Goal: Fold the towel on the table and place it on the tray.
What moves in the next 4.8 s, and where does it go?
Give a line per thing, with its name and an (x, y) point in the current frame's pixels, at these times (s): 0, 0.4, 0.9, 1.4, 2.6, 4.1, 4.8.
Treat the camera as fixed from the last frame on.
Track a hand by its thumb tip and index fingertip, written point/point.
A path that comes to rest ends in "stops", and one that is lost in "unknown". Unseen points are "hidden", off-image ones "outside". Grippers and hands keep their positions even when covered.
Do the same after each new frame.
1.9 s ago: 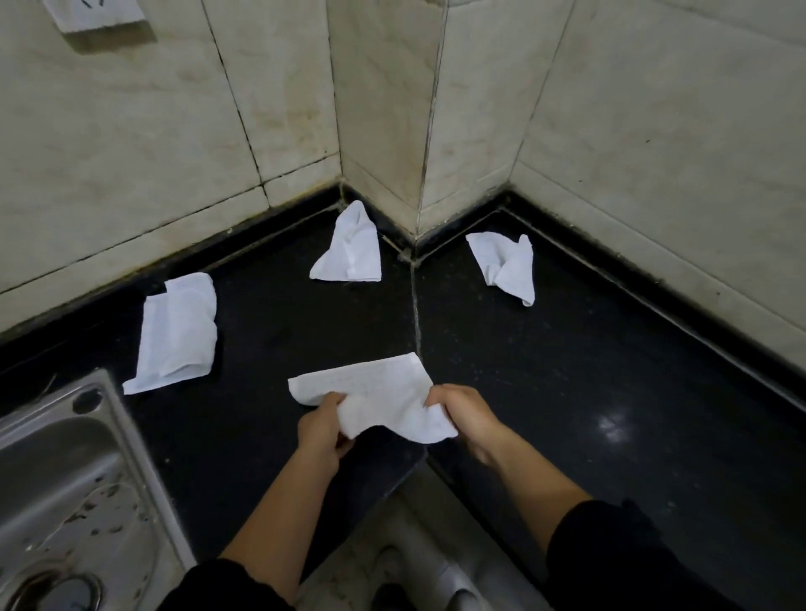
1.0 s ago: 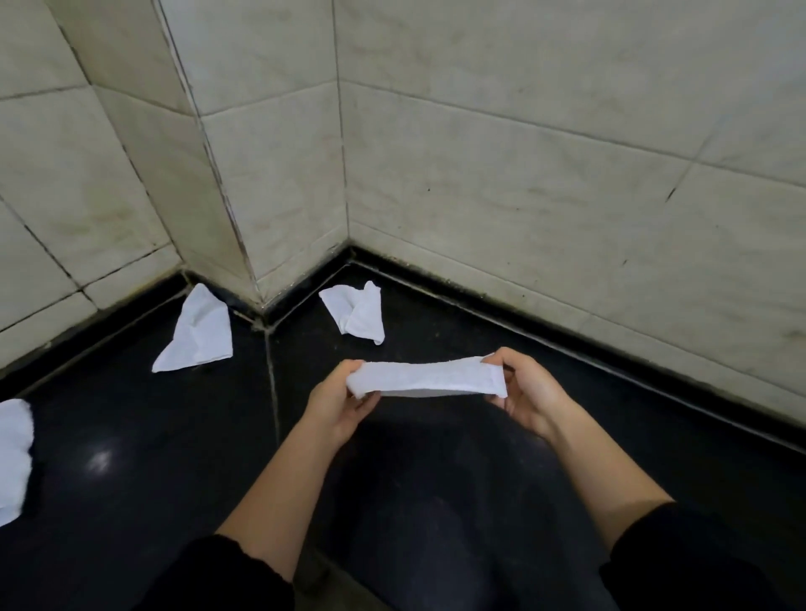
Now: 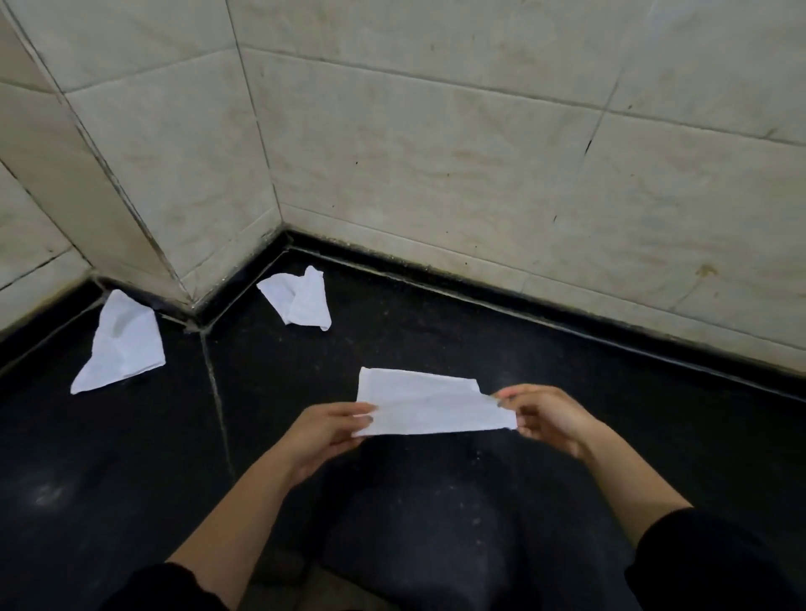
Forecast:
white square towel: (428, 406) (423, 452) (424, 428) (425, 419) (420, 412) (401, 415) (383, 407)
left hand: (368, 426)/(375, 414) (370, 493)/(372, 494) (356, 450)/(372, 445) (373, 406)/(373, 410) (390, 428)/(383, 430) (356, 435)/(364, 435) (347, 423)/(359, 427)
right hand: (503, 414)/(492, 405) (494, 486)/(487, 489) (506, 455)/(487, 449) (486, 412)/(487, 423) (454, 423)/(467, 435) (441, 400)/(444, 402) (371, 418)/(371, 418)

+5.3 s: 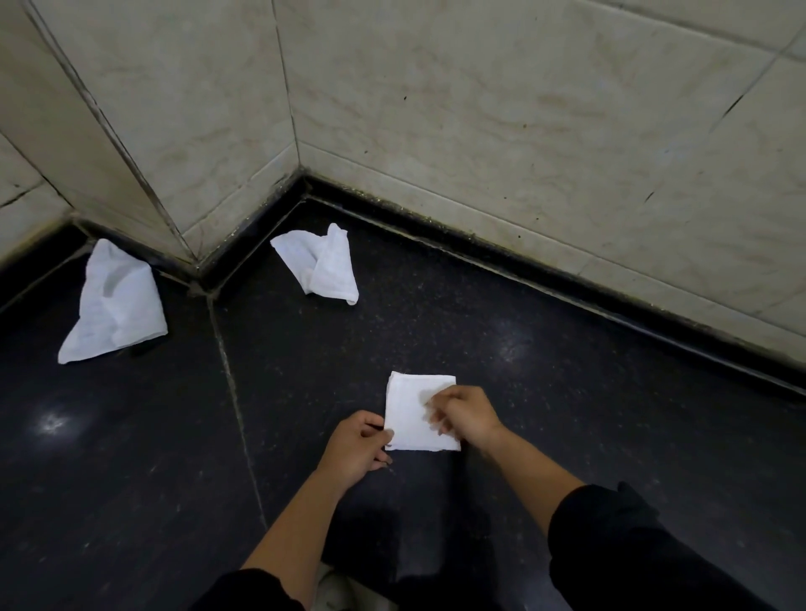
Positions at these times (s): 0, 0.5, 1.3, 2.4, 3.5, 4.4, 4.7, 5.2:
white square towel: (419, 411) (423, 414) (429, 413) (662, 476) outside hidden hidden hidden
left hand: (392, 429)/(388, 424) (393, 436)/(389, 429) (396, 425)/(398, 429) (624, 439)/(615, 430) outside outside outside outside
right hand: (440, 403)/(433, 410) (452, 410)/(454, 413) (434, 400)/(427, 389) (689, 487)/(673, 465) outside unknown

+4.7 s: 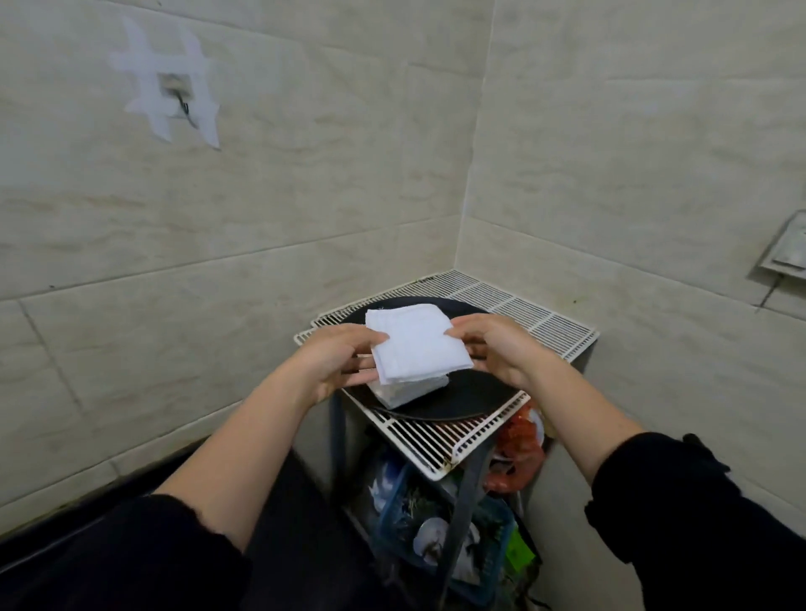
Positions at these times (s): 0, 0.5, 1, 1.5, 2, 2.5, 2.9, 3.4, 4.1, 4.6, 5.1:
white square towel: (417, 343) (471, 310) (473, 339) (475, 342) (476, 342) (474, 352) (474, 352) hidden hidden hidden hidden
left hand: (388, 340)/(386, 335) (441, 315)/(431, 318) (435, 334)/(429, 314) (436, 340)/(436, 336) (441, 338)/(436, 335) (361, 313)/(358, 320) (25, 606)/outside unknown
right hand: (445, 336)/(444, 326) (480, 306)/(479, 300) (474, 334)/(474, 330) (480, 338)/(481, 335) (479, 336)/(477, 331) (401, 304)/(400, 301) (160, 513)/(157, 497) unknown

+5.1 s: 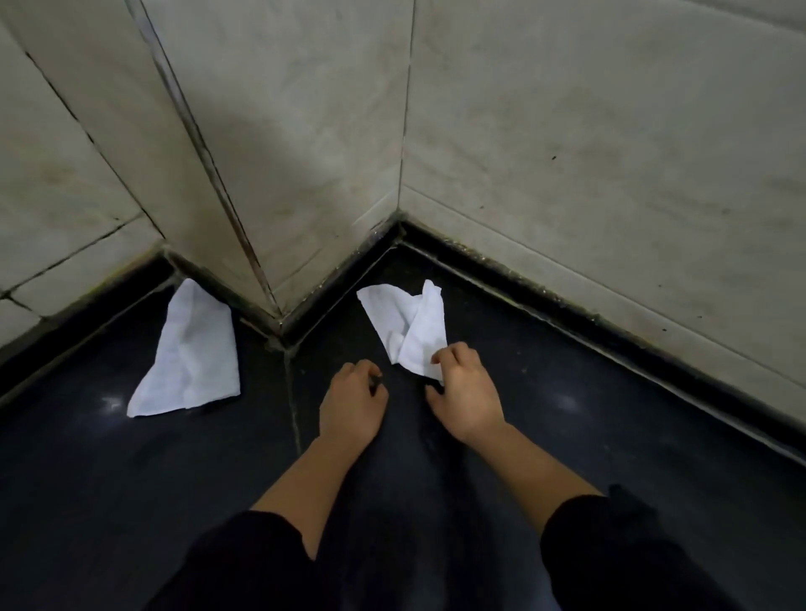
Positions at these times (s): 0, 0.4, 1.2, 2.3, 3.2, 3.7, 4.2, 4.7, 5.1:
white square towel: (409, 325) (407, 320) (441, 373) (557, 396) (526, 546) (512, 522) (505, 512) stops
left hand: (381, 382)/(380, 373) (393, 363)/(397, 327) (404, 409)/(404, 403) (486, 376)/(485, 359) (454, 573)/(447, 561) (442, 508)/(437, 502) (436, 489)/(420, 489) (454, 553)/(427, 563) (447, 563)/(424, 561)
right hand: (428, 383)/(434, 358) (420, 357)/(428, 345) (511, 380)/(502, 392) (701, 389)/(700, 398) (622, 569)/(624, 564) (579, 487)/(593, 485) (573, 469)/(594, 473) (587, 544)/(617, 561) (591, 550)/(612, 572)

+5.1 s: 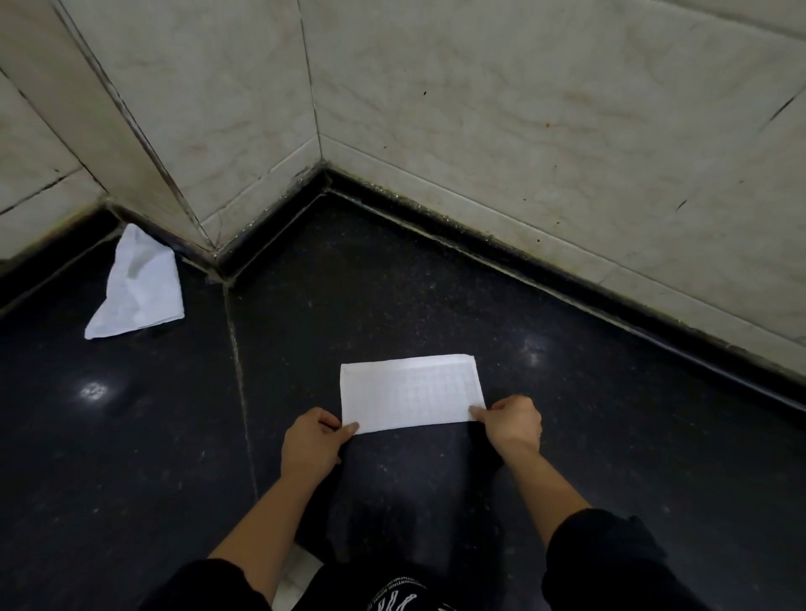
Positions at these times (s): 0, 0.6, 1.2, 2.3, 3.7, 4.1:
white square towel: (411, 393) (410, 393) (373, 390) (372, 395) (505, 411) (669, 541)
left hand: (357, 425)/(339, 426) (349, 418)/(339, 427) (348, 418)/(340, 427) (347, 415)/(339, 429) (483, 402)/(486, 389) (635, 522)/(633, 493)
right hand: (473, 409)/(485, 420) (477, 393)/(478, 396) (381, 398)/(379, 394) (413, 377)/(412, 375) (540, 426)/(539, 410) (711, 568)/(702, 536)

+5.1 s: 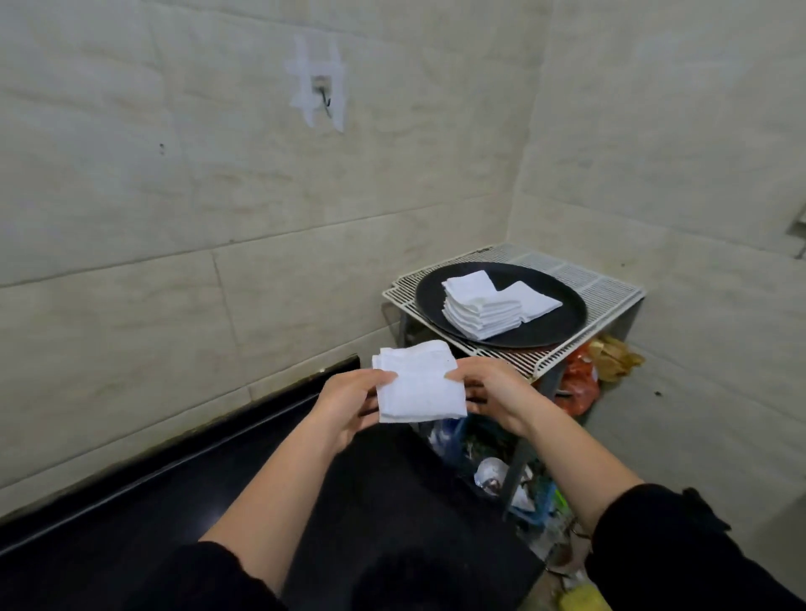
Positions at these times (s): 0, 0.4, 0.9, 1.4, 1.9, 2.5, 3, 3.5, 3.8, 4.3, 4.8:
white square towel: (419, 382) (510, 286) (544, 275) (543, 289) (537, 282) (537, 282) hidden hidden hidden hidden hidden
left hand: (395, 374)/(395, 371) (487, 282)/(486, 282) (519, 276)/(513, 276) (515, 286)/(510, 277) (516, 265)/(511, 263) (265, 452)/(247, 443) outside unknown
right hand: (448, 376)/(442, 368) (531, 281)/(524, 277) (554, 271)/(550, 270) (550, 289)/(552, 288) (536, 264)/(533, 258) (315, 416)/(308, 402) outside unknown

